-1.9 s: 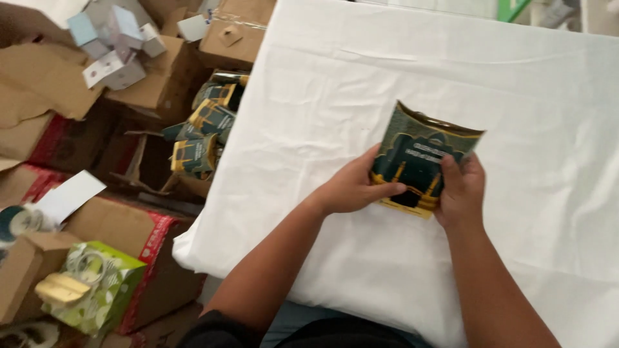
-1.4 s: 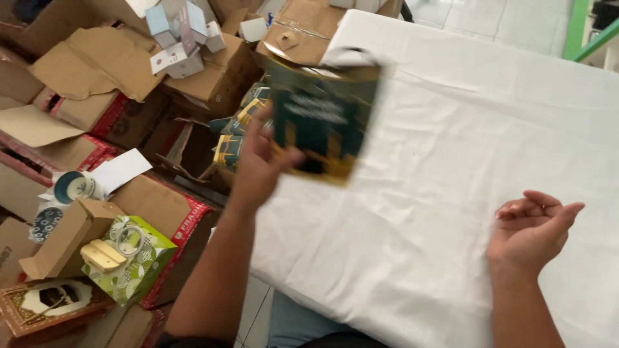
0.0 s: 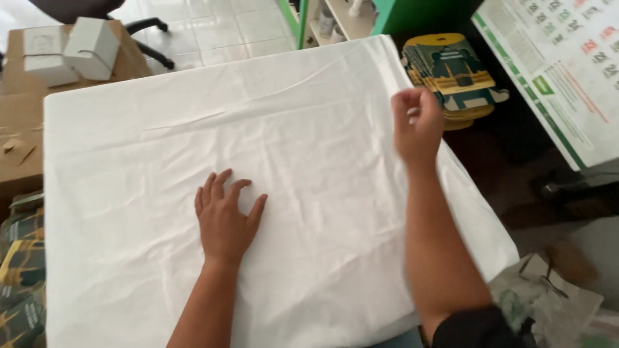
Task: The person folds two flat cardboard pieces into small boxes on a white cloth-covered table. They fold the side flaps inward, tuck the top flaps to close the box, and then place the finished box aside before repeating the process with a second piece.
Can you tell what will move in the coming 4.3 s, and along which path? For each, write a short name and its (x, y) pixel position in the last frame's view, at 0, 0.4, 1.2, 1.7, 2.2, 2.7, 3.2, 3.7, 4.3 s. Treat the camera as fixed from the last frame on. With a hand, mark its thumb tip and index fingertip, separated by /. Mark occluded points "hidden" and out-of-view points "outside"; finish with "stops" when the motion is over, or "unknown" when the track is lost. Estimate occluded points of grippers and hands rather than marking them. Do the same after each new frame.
green and gold cardboard gift box: (453, 70) (453, 71) (264, 128) (240, 134) (194, 179) (225, 178) (240, 172) (257, 175) (242, 203)
left hand: (264, 196)/(248, 185) (265, 189)/(255, 182) (273, 198)/(224, 151) (243, 175)/(234, 164) (219, 214)/(200, 153) (235, 205)/(254, 163) (246, 174)/(234, 164) (291, 225)/(236, 150) (265, 241)/(244, 182)
right hand: (394, 96)/(402, 102) (439, 94)/(445, 98) (314, 145)/(316, 149) (283, 166)/(277, 173) (255, 209)/(247, 206) (263, 189)/(262, 179) (287, 170)/(277, 159) (280, 179)/(289, 191) (308, 209)/(299, 163)

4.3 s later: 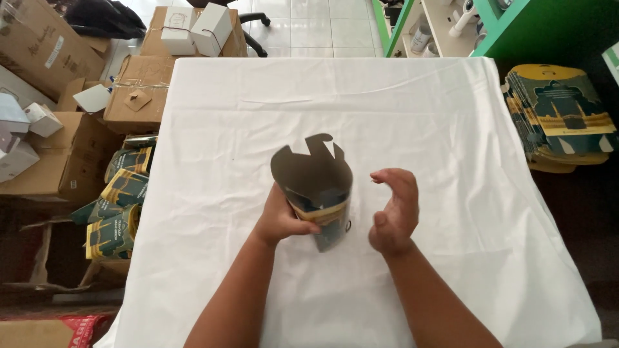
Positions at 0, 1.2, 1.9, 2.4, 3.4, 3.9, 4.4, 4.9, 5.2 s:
green and gold cardboard gift box: (315, 193) (363, 200) (342, 193) (343, 194) (337, 181) (331, 178) (347, 189) (349, 182) (347, 179)
left hand: (325, 235)/(319, 174) (323, 219)/(320, 145) (329, 208)/(334, 200) (327, 208)/(328, 193) (367, 215)/(347, 179) (363, 207)/(348, 191) (364, 215)/(363, 209) (364, 228)/(361, 193) (350, 220)/(355, 184)
right hand: (380, 219)/(379, 170) (344, 230)/(348, 204) (354, 213)/(369, 189) (354, 206)/(366, 192) (372, 205)/(387, 195) (363, 234)/(384, 201) (360, 241)/(376, 184) (370, 226)/(371, 204) (370, 216)/(367, 207)

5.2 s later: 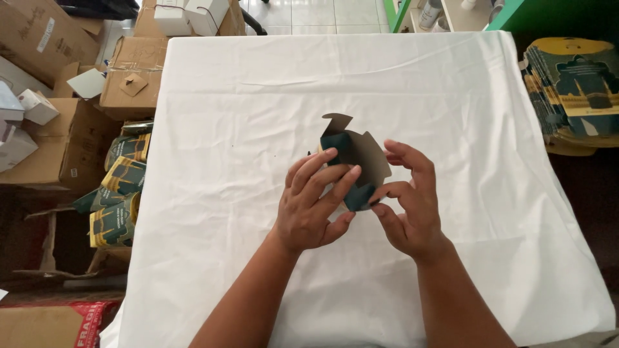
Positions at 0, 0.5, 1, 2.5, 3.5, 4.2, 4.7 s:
green and gold cardboard gift box: (352, 166) (359, 170) (359, 177) (351, 167) (343, 172) (339, 192) (346, 216)
left hand: (355, 210)/(361, 172) (351, 187)/(368, 162) (351, 195)/(352, 192) (358, 182)/(341, 185) (355, 212)/(352, 178) (355, 233)/(324, 182) (348, 241)/(335, 182)
right hand: (377, 206)/(373, 196) (367, 196)/(370, 184) (375, 190)/(376, 189) (379, 190)/(362, 160) (359, 218)/(348, 170) (359, 248)/(353, 191) (352, 176)/(353, 175)

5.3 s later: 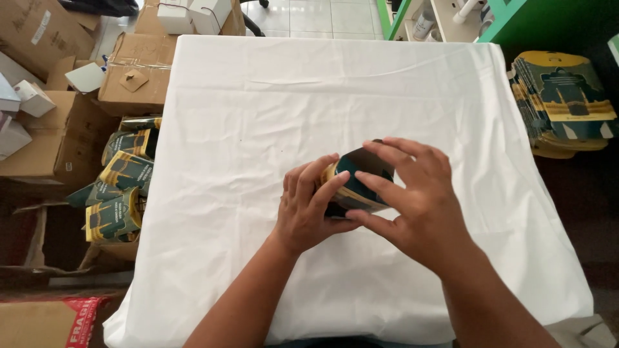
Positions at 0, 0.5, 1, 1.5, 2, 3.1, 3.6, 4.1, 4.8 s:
green and gold cardboard gift box: (356, 184) (347, 195) (336, 221) (337, 230) (336, 231) (357, 212) (369, 256) (367, 268) (362, 271)
left hand: (367, 213)/(346, 174) (327, 219)/(332, 199) (320, 235)/(308, 228) (322, 237)/(316, 239) (318, 233)/(308, 240) (344, 238)/(347, 215) (325, 275)/(348, 274) (339, 295)/(332, 251) (350, 292)/(356, 262)
right hand: (346, 210)/(359, 178) (364, 211)/(340, 214) (332, 243)/(342, 213) (337, 240)/(345, 250) (345, 246)/(343, 253) (375, 231)/(369, 209) (411, 291)/(388, 259) (403, 298)/(404, 239) (376, 258)/(359, 248)

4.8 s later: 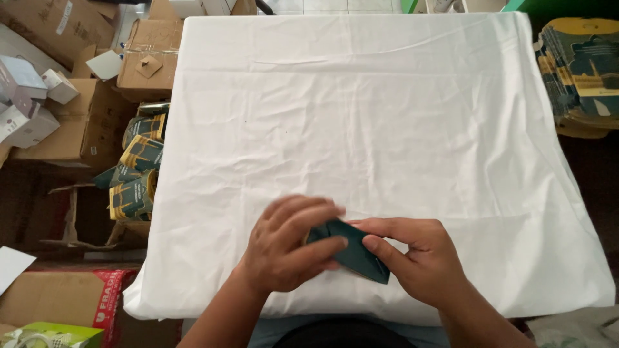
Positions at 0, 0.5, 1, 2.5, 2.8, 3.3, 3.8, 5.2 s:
green and gold cardboard gift box: (350, 249) (345, 264) (355, 194) (359, 194) (350, 187) (357, 189) (357, 194) (350, 144)
left hand: (333, 269)/(343, 241) (350, 288)/(341, 249) (363, 265)/(349, 137) (385, 220)/(351, 158) (390, 213)/(343, 163) (363, 223)/(329, 160) (334, 236)/(327, 192) (314, 195)/(299, 110)
right hand: (367, 237)/(351, 228) (355, 246)/(375, 263) (362, 200)/(372, 156) (366, 194)/(367, 167) (341, 214)/(352, 179) (355, 207)/(364, 168) (391, 219)/(403, 181) (355, 135)/(353, 123)

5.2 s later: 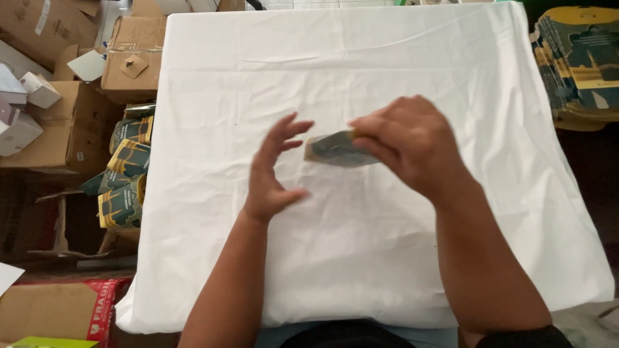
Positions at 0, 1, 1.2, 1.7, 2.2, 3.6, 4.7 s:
green and gold cardboard gift box: (346, 148) (331, 145) (330, 144) (333, 145) (326, 141) (329, 150) (329, 156)
left hand: (311, 202)/(292, 112) (328, 174)/(320, 142) (329, 174)/(321, 138) (329, 171)/(318, 135) (336, 171)/(272, 114) (335, 167)/(329, 148) (308, 159)/(300, 150)
right hand: (352, 138)/(349, 125) (372, 114)/(363, 110) (361, 137)/(347, 139) (359, 162)/(369, 122) (357, 152)/(360, 111) (343, 158)/(356, 128) (358, 158)/(357, 140)

